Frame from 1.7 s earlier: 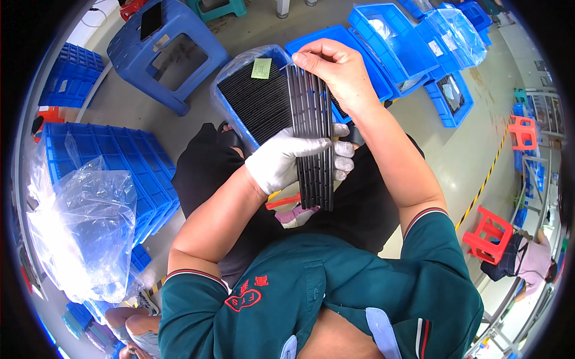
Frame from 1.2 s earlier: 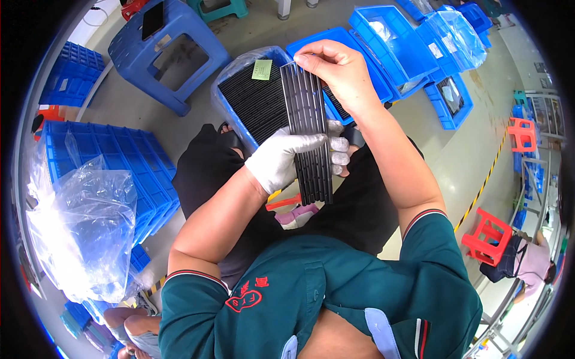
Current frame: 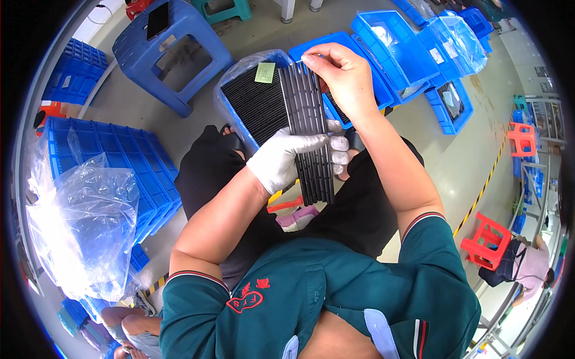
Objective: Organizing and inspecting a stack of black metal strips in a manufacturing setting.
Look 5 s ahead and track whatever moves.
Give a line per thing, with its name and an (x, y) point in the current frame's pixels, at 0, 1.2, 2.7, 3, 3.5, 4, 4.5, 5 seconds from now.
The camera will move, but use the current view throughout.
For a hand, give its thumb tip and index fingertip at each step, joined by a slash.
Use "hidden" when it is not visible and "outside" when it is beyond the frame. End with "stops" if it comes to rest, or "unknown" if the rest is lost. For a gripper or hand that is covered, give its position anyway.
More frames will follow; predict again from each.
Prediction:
stack of black metal strips: (307, 133) (288, 123) (286, 117) (284, 118) (285, 116) (286, 115) (282, 116) (287, 117)
thin metal scraping tool: (299, 62) (303, 97) (293, 96) (283, 109) (289, 96) (275, 110) (285, 114) (282, 100)
left hand: (323, 136)/(335, 125) (306, 123)/(314, 112) (305, 115)/(311, 103) (301, 116)/(305, 107) (303, 113)/(308, 101) (303, 120)/(305, 110) (300, 114)/(304, 104) (303, 117)/(308, 104)
right hand: (304, 59)/(304, 56) (310, 94)/(312, 88) (300, 93)/(306, 88) (292, 105)/(297, 100) (297, 92)/(300, 86) (286, 108)/(291, 103) (293, 101)/(297, 94) (291, 95)/(294, 89)

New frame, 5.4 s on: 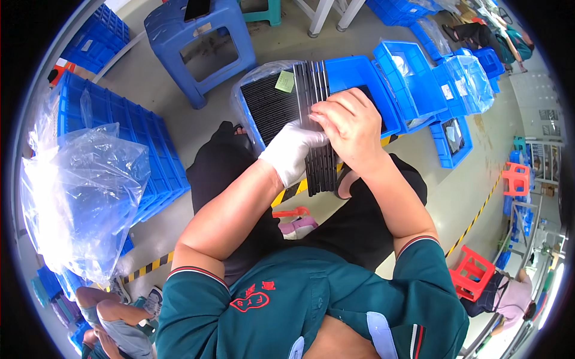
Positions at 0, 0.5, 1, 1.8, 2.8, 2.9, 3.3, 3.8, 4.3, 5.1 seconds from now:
stack of black metal strips: (315, 127) (313, 126) (314, 127) (314, 128) (310, 124) (299, 115) (289, 108) (291, 109) (290, 112) (288, 113)
thin metal scraping tool: (306, 118) (308, 112) (301, 120) (303, 121) (315, 113) (325, 106) (320, 113) (307, 123) (314, 113) (298, 126)
left hand: (326, 132)/(330, 121) (326, 129)/(331, 118) (324, 129)/(329, 122) (327, 130)/(330, 121) (323, 119)/(328, 113) (313, 106)/(322, 102) (292, 88)/(307, 90) (300, 96)/(308, 91) stops
right hand: (317, 116)/(322, 111) (316, 112)/(323, 107) (313, 119)/(318, 113) (315, 120)/(319, 112) (324, 111)/(328, 105) (333, 107)/(337, 101) (326, 114)/(331, 107) (316, 120)/(321, 115) (321, 113)/(327, 107) (308, 125)/(314, 119)

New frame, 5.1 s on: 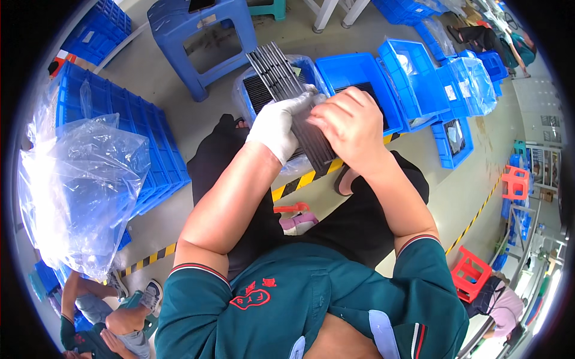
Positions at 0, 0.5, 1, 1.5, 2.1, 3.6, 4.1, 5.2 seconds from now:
thin metal scraping tool: (305, 120) (317, 112) (311, 114) (304, 121) (306, 114) (295, 123) (302, 119) (299, 120)
right hand: (315, 119)/(321, 114) (323, 112)/(332, 107) (319, 114)/(325, 108) (315, 118)/(320, 111) (317, 113)/(322, 107) (306, 124)/(311, 118) (310, 120)/(316, 113) (306, 122)/(314, 114)

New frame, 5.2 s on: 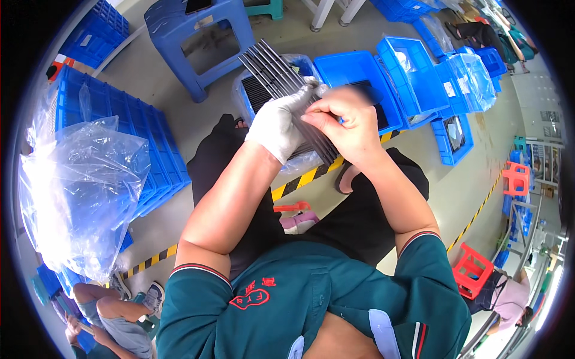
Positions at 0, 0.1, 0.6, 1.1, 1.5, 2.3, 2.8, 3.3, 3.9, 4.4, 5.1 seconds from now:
stack of black metal strips: (291, 102) (290, 102) (301, 116) (341, 94) (327, 64) (343, 79) (339, 81) (341, 80) hidden hidden hidden
thin metal scraping tool: (299, 118) (294, 126) (337, 145) (411, 177) (434, 181) (429, 168) (429, 170) (428, 171) (429, 171) (429, 184) (416, 180)
left hand: (303, 86)/(315, 83) (304, 86)/(314, 85) (314, 107)/(317, 106) (353, 97)/(349, 98) (333, 82)/(330, 81) (343, 81)/(339, 74) (344, 85)/(344, 78) (343, 77)/(341, 76) (322, 86)/(313, 81) (333, 81)/(330, 77) (280, 131)/(280, 115)
right hand: (307, 120)/(314, 112) (302, 124)/(310, 117) (346, 145)/(356, 141) (411, 181)/(420, 174) (432, 182)/(436, 175) (431, 174)/(434, 166) (430, 175)/(433, 167) (430, 176)/(432, 170) (433, 176)/(434, 170) (430, 186)/(431, 181) (411, 185)/(419, 175)

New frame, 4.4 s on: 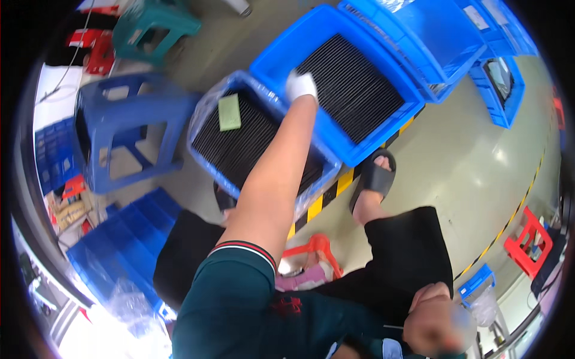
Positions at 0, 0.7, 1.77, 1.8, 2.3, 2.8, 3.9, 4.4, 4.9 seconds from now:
stack of black metal strips: hidden hidden hidden hidden (267, 147) (268, 145) (263, 327) (247, 314) (169, 284)
thin metal scraping tool: (397, 328) (373, 326) (357, 330) (358, 330) (352, 328) (347, 325) (221, 289) (216, 286) (210, 283)
left hand: (307, 75)/(303, 69) (268, 173)/(260, 155) (263, 154)/(258, 146) (262, 151)/(258, 145) (259, 144)/(257, 144) (263, 147)/(261, 147) (269, 338)/(287, 319) (234, 310)/(252, 305) (147, 290)/(142, 279)
right hand: (396, 334)/(408, 319) (365, 329)/(379, 323) (347, 336)/(359, 326) (348, 336)/(360, 326) unknown

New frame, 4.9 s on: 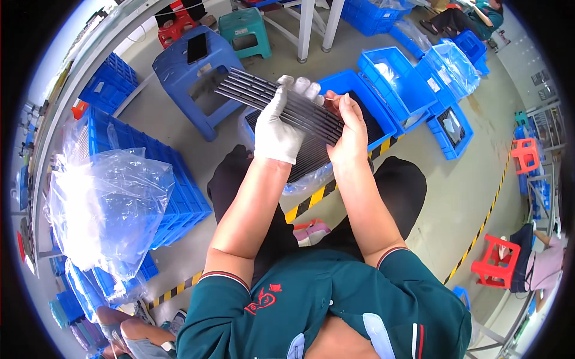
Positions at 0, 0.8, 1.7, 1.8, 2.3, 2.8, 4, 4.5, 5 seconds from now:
stack of black metal strips: (282, 105) (301, 132) (325, 148) (326, 149) (329, 153) (326, 151) (303, 137) (303, 135) (300, 134)
thin metal scraping tool: (329, 98) (333, 88) (317, 98) (316, 99) (307, 104) (314, 92) (303, 119) (300, 123) (304, 116)
left hand: (280, 88)/(287, 80) (309, 125)/(318, 113) (337, 147)/(349, 140) (337, 147)/(349, 140) (340, 153)/(352, 147) (337, 148)/(348, 141) (316, 135)/(318, 125) (315, 134)/(316, 125) (313, 128)/(315, 120)
right hand: (348, 96)/(338, 98) (340, 80)/(333, 79) (312, 111)/(311, 105) (312, 112)/(311, 105) (310, 110)/(306, 102) (319, 95)/(314, 91) (308, 120)/(311, 114) (307, 122)/(306, 115) (312, 115)/(310, 108)

